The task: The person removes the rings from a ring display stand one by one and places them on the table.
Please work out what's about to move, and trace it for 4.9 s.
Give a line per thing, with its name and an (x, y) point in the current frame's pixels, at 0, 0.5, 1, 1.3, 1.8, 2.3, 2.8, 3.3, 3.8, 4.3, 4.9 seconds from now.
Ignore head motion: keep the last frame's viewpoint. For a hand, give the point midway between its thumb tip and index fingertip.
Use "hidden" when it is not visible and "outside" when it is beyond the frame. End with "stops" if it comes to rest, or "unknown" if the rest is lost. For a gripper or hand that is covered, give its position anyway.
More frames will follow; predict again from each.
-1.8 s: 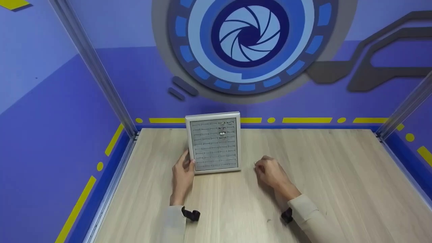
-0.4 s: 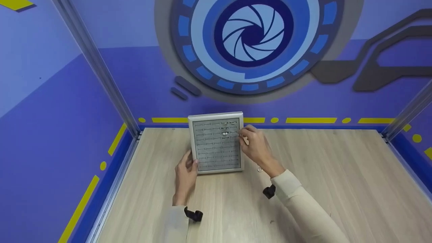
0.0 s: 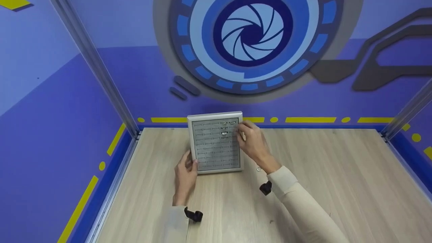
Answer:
thin silver ring: (232, 123) (231, 123) (232, 122) (232, 123) (232, 122) (234, 123) (237, 125) (243, 130) (250, 137) (259, 144) (264, 153)
right hand: (238, 133) (234, 127) (234, 126) (234, 126) (234, 126) (236, 126) (239, 129) (246, 133) (254, 142) (262, 149) (266, 159)

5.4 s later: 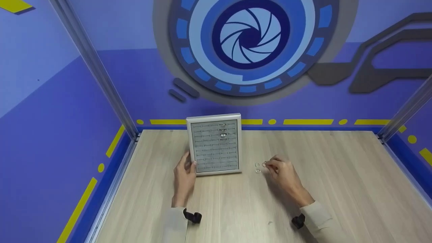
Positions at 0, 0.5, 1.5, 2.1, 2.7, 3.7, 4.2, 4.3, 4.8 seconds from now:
right hand: (268, 168) (269, 173) (267, 175) (268, 168) (254, 153) (228, 143) stops

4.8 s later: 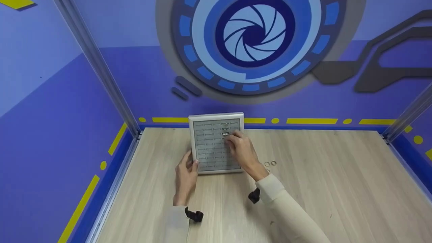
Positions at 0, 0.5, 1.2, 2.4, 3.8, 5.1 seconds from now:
slim silver ring: (225, 138) (227, 140) (233, 145) (264, 160) (275, 172) hidden
right hand: (229, 143) (229, 145) (238, 150) (267, 165) (278, 174) (273, 167)

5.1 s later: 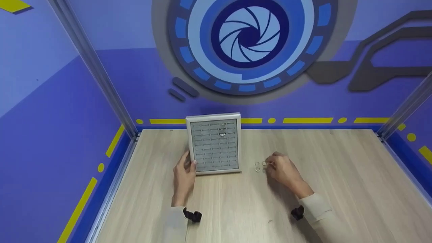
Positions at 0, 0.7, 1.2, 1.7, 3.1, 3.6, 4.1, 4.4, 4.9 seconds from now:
wide shiny silver ring: (222, 134) (222, 134) (222, 134) (222, 134) (223, 135) (222, 135) (224, 136) (227, 138) (235, 145)
right hand: (270, 166) (247, 148) (231, 141) (225, 137) (225, 137) (226, 137) (227, 138) (229, 140) (239, 148)

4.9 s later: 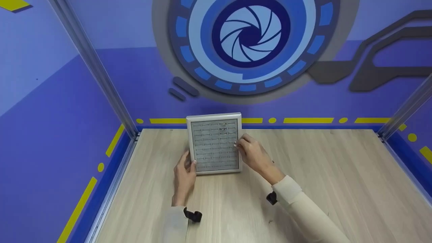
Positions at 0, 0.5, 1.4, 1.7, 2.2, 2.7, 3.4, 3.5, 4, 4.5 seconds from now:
wide shiny silver ring: (236, 144) (245, 150) (255, 166) (256, 172) (257, 176) stops
right hand: (239, 148) (248, 155) (258, 170) (259, 175) (261, 179) (262, 180) (261, 178) (260, 176) (252, 162) (239, 147)

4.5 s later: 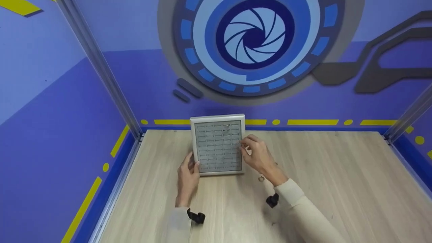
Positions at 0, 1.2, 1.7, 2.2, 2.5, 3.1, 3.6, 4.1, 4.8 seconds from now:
small decorated metal ring: (226, 130) (226, 130) (226, 130) (226, 132) (228, 135) (239, 140) (250, 152) (257, 160) (263, 168)
right hand: (242, 148) (228, 133) (229, 134) (230, 136) (232, 139) (244, 145) (253, 156) (260, 165) (266, 173)

